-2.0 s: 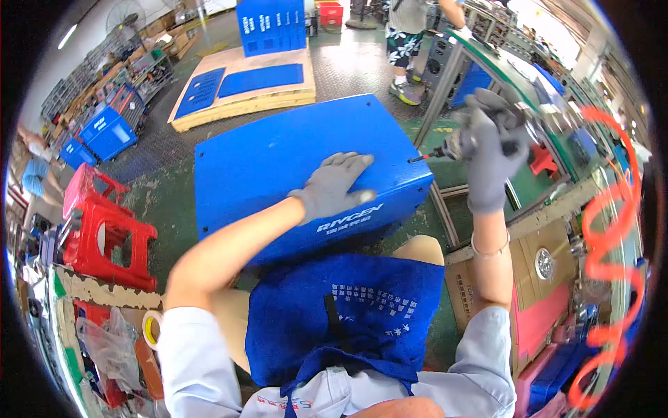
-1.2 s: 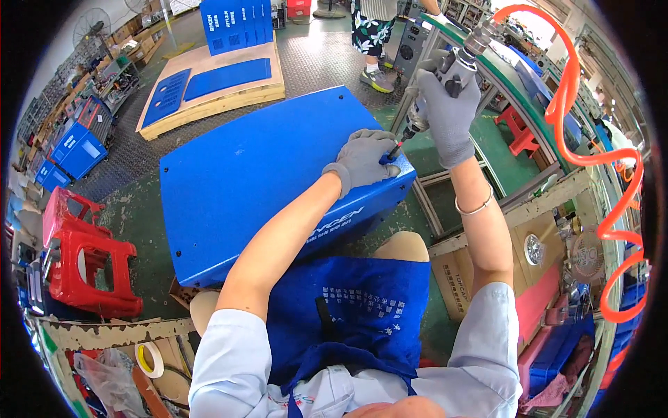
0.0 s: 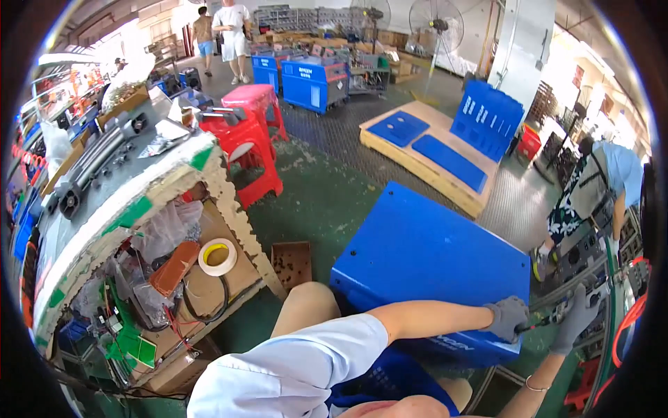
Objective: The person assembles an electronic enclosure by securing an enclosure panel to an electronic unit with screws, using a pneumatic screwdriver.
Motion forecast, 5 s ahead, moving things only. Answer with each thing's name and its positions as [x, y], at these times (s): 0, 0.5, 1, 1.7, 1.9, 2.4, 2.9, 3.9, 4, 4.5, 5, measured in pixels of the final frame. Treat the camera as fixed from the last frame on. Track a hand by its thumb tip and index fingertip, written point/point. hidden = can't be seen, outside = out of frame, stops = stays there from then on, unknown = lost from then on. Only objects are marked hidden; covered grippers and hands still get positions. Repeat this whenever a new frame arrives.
pneumatic screwdriver with orange coiled hose: [569, 309] [570, 297] [596, 261] [572, 234] [573, 228] [572, 214] [575, 214] outside outside outside [461, 416]
left hand: [508, 337]/[514, 330] [508, 328]/[518, 324] [524, 299]/[527, 294] [504, 238]/[511, 245] [504, 237]/[511, 245] [504, 235]/[512, 246] [505, 236]/[513, 247] [504, 386]/[490, 414] [496, 402]/outside [477, 402]/[464, 409] [495, 365]/[494, 371]
right hand: [582, 287]/[591, 279] [576, 273]/[582, 267] [595, 241]/[603, 236] [566, 220]/[576, 218] [564, 218]/[571, 215] [562, 203]/[568, 203] [568, 199]/[571, 197] outside outside outside outside/[472, 405]

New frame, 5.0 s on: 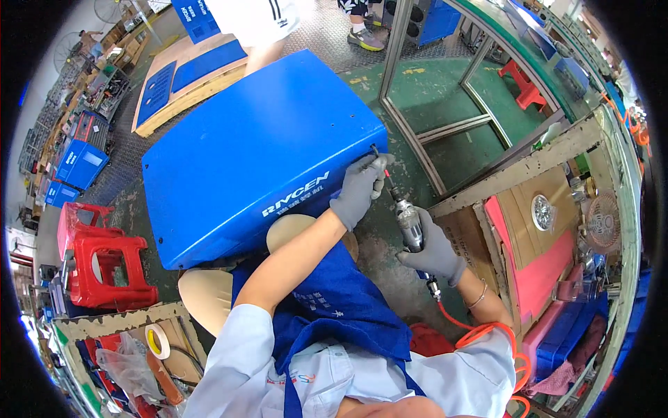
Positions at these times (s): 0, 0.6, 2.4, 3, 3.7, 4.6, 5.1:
pneumatic screwdriver with orange coiled hose: [411, 230] [418, 222] [418, 218] [421, 210] [409, 232] [399, 228] [404, 222]
left hand: [384, 161]/[393, 163] [375, 142]/[383, 147] [382, 163]/[382, 167] [377, 157]/[374, 161] [392, 184]/[400, 190] [372, 188]/[371, 192] [371, 189]/[371, 190]
right hand: [403, 256]/[411, 209] [409, 245]/[417, 203] [413, 236]/[413, 201] [418, 232]/[424, 196] [401, 251]/[413, 217] [393, 245]/[402, 216] [401, 242]/[406, 211]

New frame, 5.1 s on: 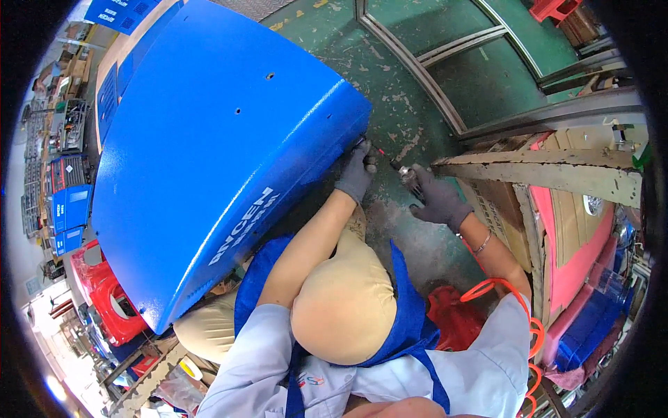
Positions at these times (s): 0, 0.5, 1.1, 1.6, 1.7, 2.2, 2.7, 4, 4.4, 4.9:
pneumatic screwdriver with orange coiled hose: [415, 184] [415, 174] [412, 169] [392, 204] [387, 194] [388, 181] [391, 169] [359, 225] [347, 236] [344, 241]
left hand: [366, 144]/[365, 145] [364, 140]/[361, 139] [357, 115]/[356, 119] [338, 191]/[341, 187] [328, 190]/[332, 185] [302, 183]/[306, 180] [300, 178]/[304, 176] [279, 200]/[289, 195] [262, 200]/[277, 190] [268, 193]/[282, 188]
right hand: [414, 212]/[417, 168] [417, 202]/[416, 156] [413, 196]/[414, 150] [389, 224]/[395, 184] [383, 217]/[390, 177] [383, 203]/[388, 164] [393, 191]/[387, 153] [362, 249]/[356, 201] [354, 266]/[343, 211] [348, 271]/[338, 218]

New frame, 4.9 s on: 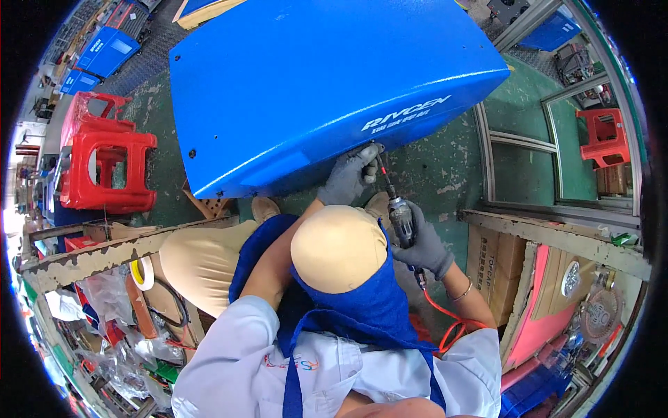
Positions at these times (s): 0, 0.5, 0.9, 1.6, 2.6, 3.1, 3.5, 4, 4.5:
pneumatic screwdriver with orange coiled hose: [402, 222] [406, 222] [411, 225] [426, 208] [419, 216] [424, 222] [423, 211] [414, 228] [393, 211]
left hand: [373, 147]/[381, 152] [369, 151]/[372, 151] [368, 152]/[375, 150] [372, 141]/[382, 141] [374, 132]/[385, 132] [377, 177]/[386, 176] [375, 174]/[381, 179] [389, 170]/[394, 175] [361, 177]/[367, 176]
right hand: [391, 248]/[406, 202] [397, 247]/[406, 205] [413, 244]/[401, 211] [417, 236]/[420, 193] [410, 244]/[417, 200] [412, 237]/[426, 214] [410, 219]/[423, 205] [406, 248]/[421, 215] [387, 233]/[398, 199]

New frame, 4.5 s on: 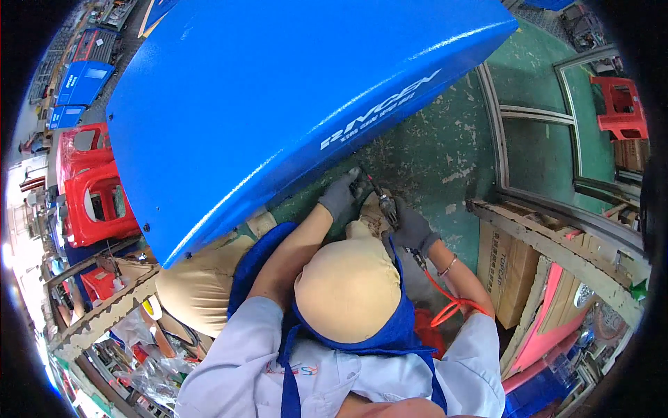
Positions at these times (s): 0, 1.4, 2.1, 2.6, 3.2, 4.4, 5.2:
pneumatic screwdriver with orange coiled hose: [389, 210] [386, 204] [384, 199] [384, 200] [390, 208] [324, 377] [261, 371]
left hand: [353, 171]/[359, 169] [356, 160]/[356, 163] [352, 161]/[354, 163] [351, 158]/[353, 157] [349, 156]/[351, 155] [207, 182]/[212, 178] [186, 299]/[174, 308]
right hand: [384, 236]/[394, 195] [382, 225]/[388, 186] [381, 224]/[387, 187] [381, 224]/[386, 186] [384, 230]/[392, 193] [320, 415]/[335, 341] [202, 374]/[214, 340]

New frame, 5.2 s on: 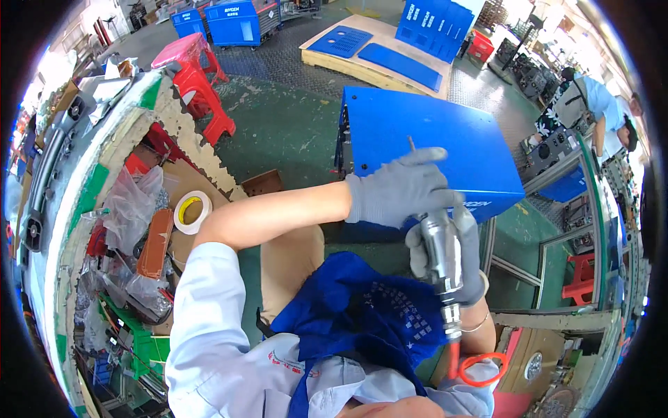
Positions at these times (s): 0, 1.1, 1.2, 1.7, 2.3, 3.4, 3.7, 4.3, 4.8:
pneumatic screwdriver with orange coiled hose: [441, 249] [412, 59] [405, 57] [396, 43] [379, 33] [396, 33] [429, 76] [436, 112] [399, 82]
left hand: [425, 201]/[449, 193] [365, 112]/[355, 84] [369, 114]/[362, 90] [373, 113]/[367, 99] [372, 111]/[364, 98] [367, 103]/[365, 97] [362, 98]/[362, 95] [334, 117]/[342, 121] [373, 181]/[376, 167]
right hand: [463, 211]/[421, 227] [406, 43]/[411, 38] [399, 40]/[404, 34] [383, 29]/[388, 25] [366, 18]/[370, 15] [388, 17]/[386, 10] [432, 49]/[425, 39] [423, 96]/[418, 80] [386, 74]/[383, 60]

